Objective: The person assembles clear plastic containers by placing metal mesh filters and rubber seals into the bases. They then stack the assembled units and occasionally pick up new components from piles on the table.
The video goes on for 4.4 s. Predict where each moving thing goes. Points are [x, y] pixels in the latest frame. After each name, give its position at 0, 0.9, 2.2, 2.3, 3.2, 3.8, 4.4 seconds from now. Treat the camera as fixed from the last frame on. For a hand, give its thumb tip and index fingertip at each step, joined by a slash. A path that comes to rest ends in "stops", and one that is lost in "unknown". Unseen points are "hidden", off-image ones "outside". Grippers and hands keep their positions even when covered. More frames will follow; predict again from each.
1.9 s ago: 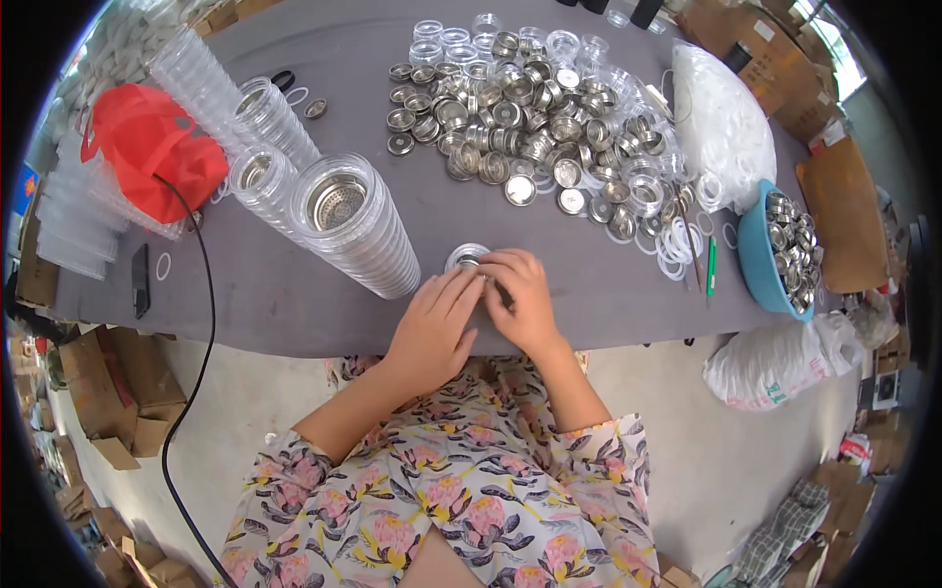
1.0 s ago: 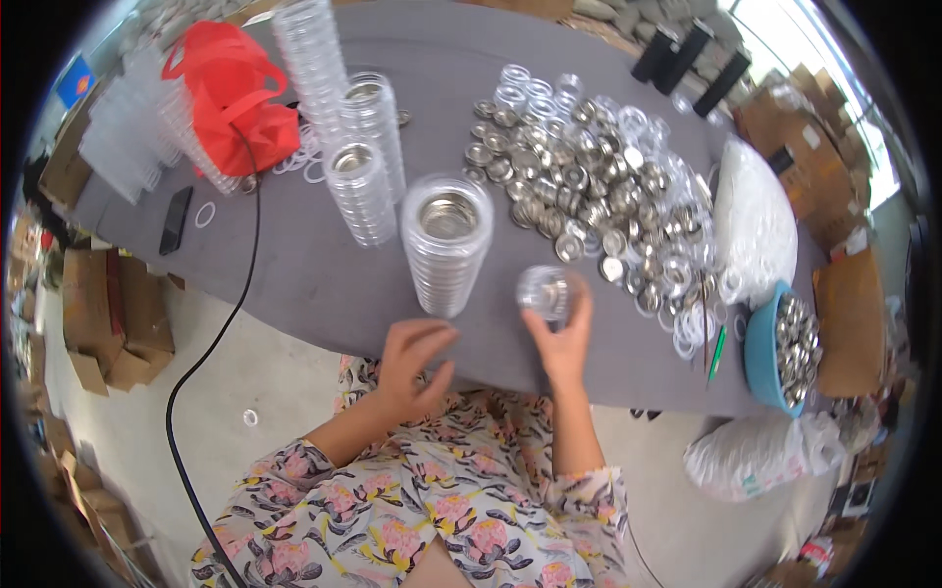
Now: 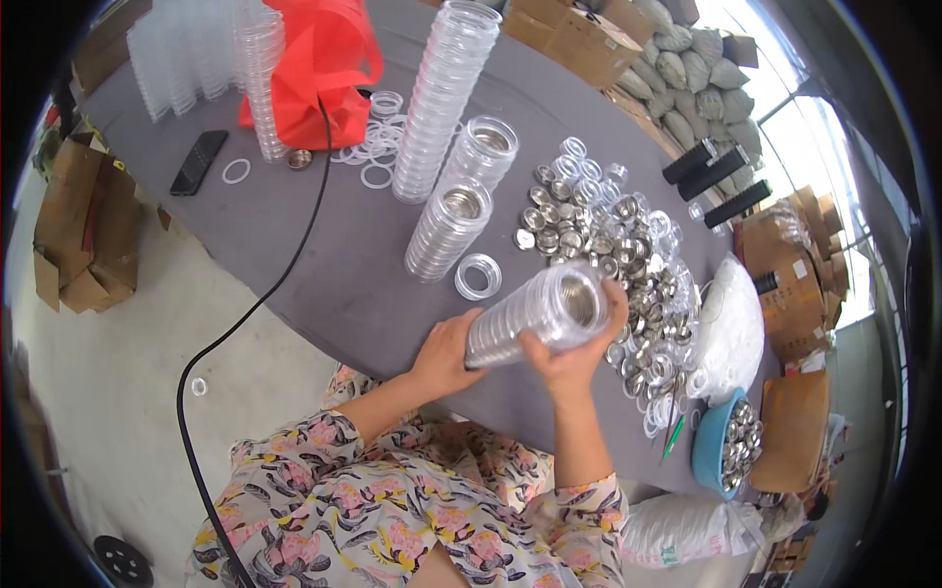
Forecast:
clear plastic lid with metal filter: [575, 301] [673, 119] [576, 117] [574, 117] [567, 112] [576, 105] [576, 105]
tall stack of clear lids with filters: [530, 320] [618, 164] [543, 157] [541, 157] [545, 147] [555, 136] [555, 136]
short stack of clear lids with filters: [446, 231] [446, 231] [442, 238] [443, 236] [481, 188] stops
left hand: [482, 373]/[475, 313] [561, 233]/[547, 178] [433, 292]/[415, 225] [436, 289]/[420, 222] [470, 246]/[447, 175] [448, 253]/[415, 190] [423, 204]/[402, 162]
right hand: [511, 337]/[602, 283] [620, 145]/[667, 111] [502, 191]/[527, 172] [502, 191]/[528, 173] [509, 181]/[520, 170] [565, 188]/[601, 173] [447, 72]/[464, 20]

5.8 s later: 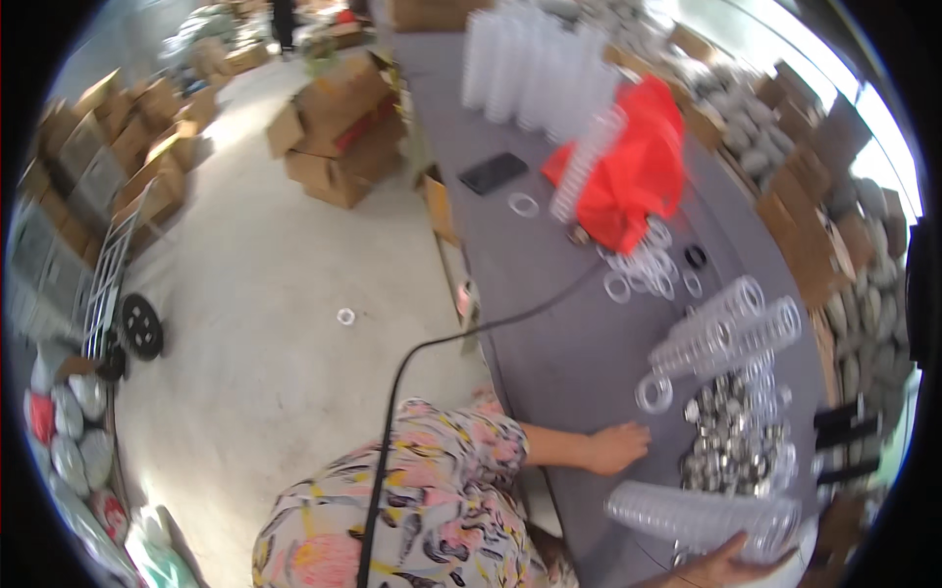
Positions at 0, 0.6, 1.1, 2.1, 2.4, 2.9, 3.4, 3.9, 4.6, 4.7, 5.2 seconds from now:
tall stack of empty clear lids: [704, 517] [683, 527] [661, 484] [714, 521] [712, 518] stops
round metal mesh filter: hidden [685, 403] [646, 405] [768, 516] [764, 517] [769, 401] [601, 420] [606, 418] [621, 434] [623, 436] [637, 451]
clear plastic lid: [780, 529] [739, 549] [693, 487] [770, 519] [767, 517] [771, 405] [607, 425] [609, 423] [649, 467] stops
round metal mesh filter: hidden hidden hidden hidden hidden hidden hidden hidden [772, 514] [765, 516] [821, 509]
left hand: [625, 462]/[639, 450] [670, 428]/[685, 420] [647, 411]/[654, 396] [745, 521]/[758, 523] [747, 522]/[757, 520] [775, 357]/[782, 368] [585, 432]/[612, 423] [592, 429]/[616, 411] [732, 487]/[780, 469] [744, 512]/[790, 504] [823, 490]/[832, 476]
right hand: [743, 525]/[793, 555] [698, 566]/[711, 551] [627, 523]/[646, 520] [720, 500]/[790, 503] [717, 499]/[783, 493] [726, 507]/[781, 500] [662, 501]/[670, 498] [657, 504]/[673, 502] [755, 533]/[777, 518] [753, 533]/[772, 519] [813, 525]/[816, 497]

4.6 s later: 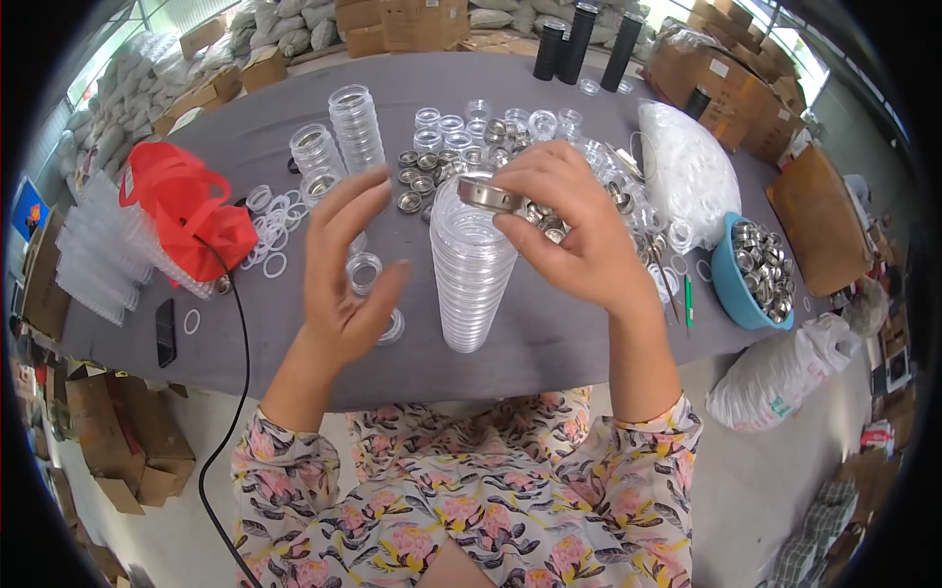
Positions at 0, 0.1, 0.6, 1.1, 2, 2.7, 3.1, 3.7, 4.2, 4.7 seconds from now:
round metal mesh filter: [489, 194] [485, 205] [522, 112] [518, 102] [496, 207] [372, 263] [375, 318] stops
clear plastic lid: [474, 215] [474, 215] [474, 215] [474, 215] [482, 210] [372, 263] [377, 319] stops
round metal mesh filter: hidden hidden hidden hidden hidden hidden hidden hidden [410, 177] [479, 228]
left hand: [396, 260]/[386, 191] [442, 247]/[455, 176] [493, 105]/[501, 85] [491, 90]/[502, 76] [442, 267]/[477, 228] [354, 283]/[357, 270] [381, 334]/[382, 321] [417, 219]/[415, 213] [396, 191]/[399, 177] [449, 263]/[475, 245]
right hand: [504, 224]/[490, 191] [502, 228]/[487, 199] [560, 123]/[521, 113] [579, 142]/[539, 132] [453, 296]/[515, 187] [437, 280]/[490, 196] [440, 295]/[493, 207] [456, 295]/[503, 220] [458, 287]/[505, 213] [439, 286]/[489, 208]

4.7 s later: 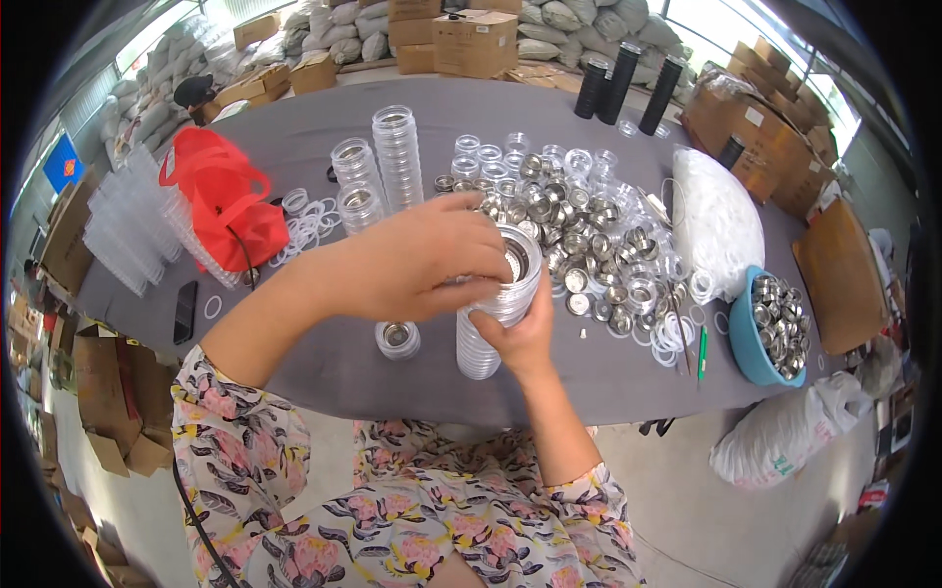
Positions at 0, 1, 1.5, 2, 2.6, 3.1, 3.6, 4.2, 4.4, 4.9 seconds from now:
tall stack of empty clear lids: [490, 312] [492, 306] [498, 313] [489, 325] [485, 337] [488, 315] [490, 314] [490, 314] [492, 312] [489, 324]
round metal mesh filter: [506, 262] [397, 332] [389, 334] [374, 337] [374, 337] hidden hidden hidden hidden hidden
clear plastic lid: [503, 262] [395, 331] [392, 337] [392, 337] [392, 337] [392, 337] hidden hidden hidden hidden
round metal mesh filter: hidden [431, 247] [455, 245] [486, 248] [503, 281] [397, 294] [389, 326] [389, 326] [389, 326] hidden
clear plastic lid: hidden [509, 275] [530, 280] [518, 281] [514, 281] [400, 295] [389, 327] [389, 327] [389, 327] hidden
round metal mesh filter: hidden hidden hidden hidden hidden hidden hidden [461, 251] [475, 208] [495, 286]
left hand: [473, 292]/[500, 278] [396, 352]/[399, 341] [456, 262]/[457, 250] [474, 274]/[505, 260] [500, 313]/[504, 295] [390, 310]/[395, 301] [452, 292]/[460, 272] [460, 270]/[453, 246] [471, 217]/[469, 212] [475, 320]/[494, 300]
right hand: [461, 312]/[518, 243] [464, 318]/[520, 249] [489, 323]/[541, 265] [478, 314]/[528, 252] [477, 311]/[533, 249] [467, 321]/[520, 252] [475, 325]/[531, 258] [467, 326]/[520, 260] [461, 322]/[515, 257] [454, 324]/[518, 250]

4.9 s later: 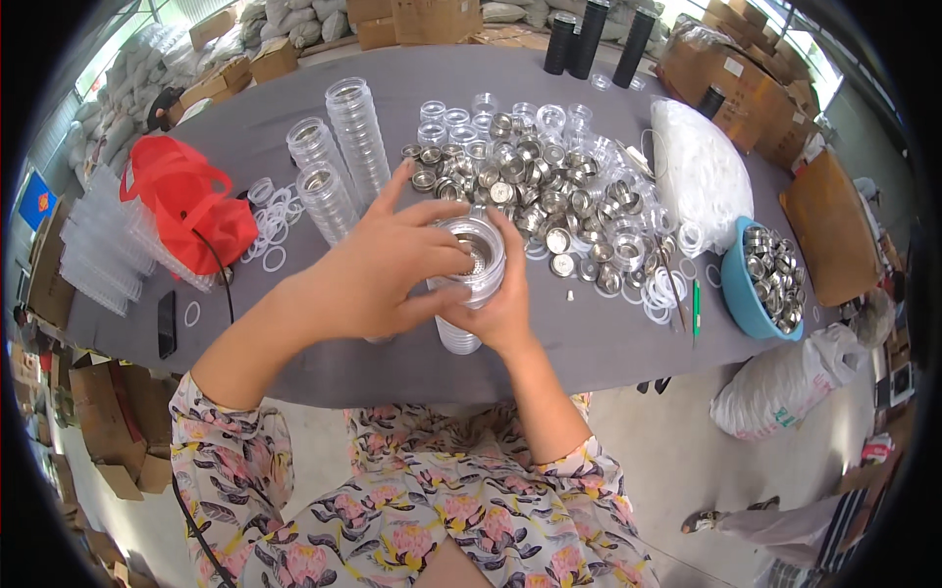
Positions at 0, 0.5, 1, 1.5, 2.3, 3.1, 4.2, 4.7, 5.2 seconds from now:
tall stack of empty clear lids: [465, 297] [466, 291] [465, 288] [475, 291] [473, 309] [467, 316] [465, 314] [466, 296] [472, 299]
round metal mesh filter: [469, 254] [471, 239] [363, 304] [378, 309] hidden hidden hidden hidden hidden
clear plastic lid: [468, 256] [469, 238] [364, 305] [381, 311] hidden hidden hidden hidden hidden
round metal mesh filter: hidden hidden hidden [438, 222] [471, 254] [489, 257] [465, 260] [360, 297] hidden
clear plastic lid: hidden hidden [475, 258] [502, 266] [507, 258] [497, 260] [477, 258] [366, 297] [395, 305]
left hand: [448, 295]/[466, 271] [458, 270]/[464, 256] [367, 322]/[364, 308] [437, 256]/[441, 242] [488, 274]/[487, 251] [481, 301]/[479, 279] [477, 281]/[470, 263] [369, 325]/[367, 313] [436, 248]/[433, 241]
right hand: [428, 300]/[489, 213] [431, 302]/[482, 223] [438, 305]/[482, 231] [460, 311]/[505, 242] [472, 298]/[511, 235] [464, 292]/[509, 232] [456, 302]/[488, 238] [452, 310]/[486, 242] [464, 313]/[501, 251]

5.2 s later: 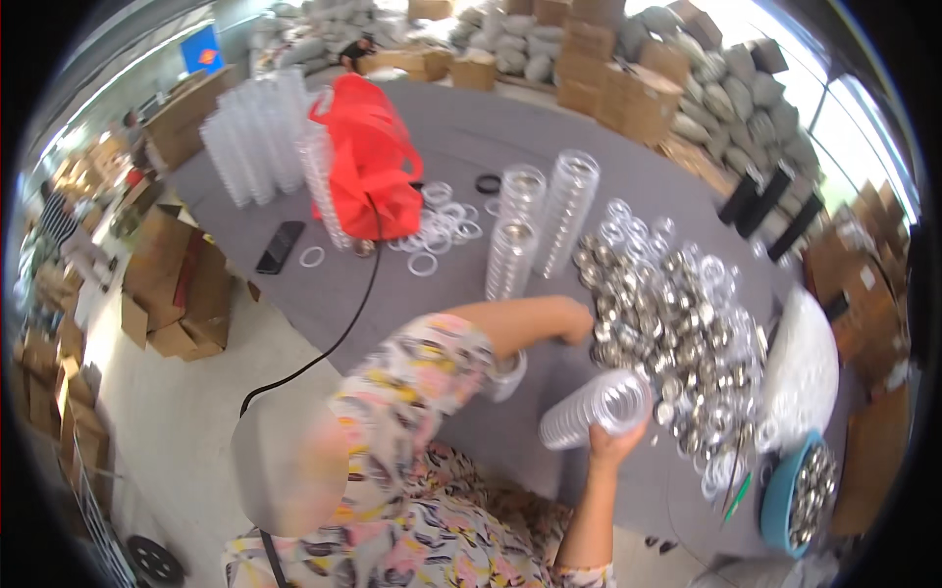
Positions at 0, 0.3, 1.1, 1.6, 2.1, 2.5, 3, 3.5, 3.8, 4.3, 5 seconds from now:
tall stack of empty clear lids: [595, 410] [595, 410] [585, 419] [586, 415] [590, 411] [591, 408] [590, 411] [612, 428] [613, 431] [627, 424] [636, 423]
round metal mesh filter: hidden hidden [623, 398] [622, 402] [617, 369] [511, 345] [505, 351] stops
clear plastic lid: [623, 398] [622, 399] [624, 397] [627, 397] [620, 372] [510, 345] [505, 352] stops
round metal mesh filter: hidden hidden hidden hidden hidden hidden hidden hidden [608, 353] [593, 377] hidden
left hand: [570, 339]/[570, 331] [571, 339]/[587, 329] [596, 427]/[618, 405] [600, 424]/[601, 413] [625, 379]/[622, 371] [507, 370]/[499, 360] [496, 380]/[509, 361] [561, 452]/[578, 418] [597, 359]/[613, 342] [586, 400]/[583, 389] [655, 432]/[654, 425]
right hand: [586, 420]/[635, 381] [587, 418]/[637, 379] [601, 414]/[648, 371] [598, 407]/[647, 375] [590, 407]/[634, 375] [578, 411]/[629, 373] [569, 419]/[625, 377] [586, 438]/[636, 412] [585, 445]/[637, 421] [617, 436]/[657, 419] [628, 415]/[661, 402]

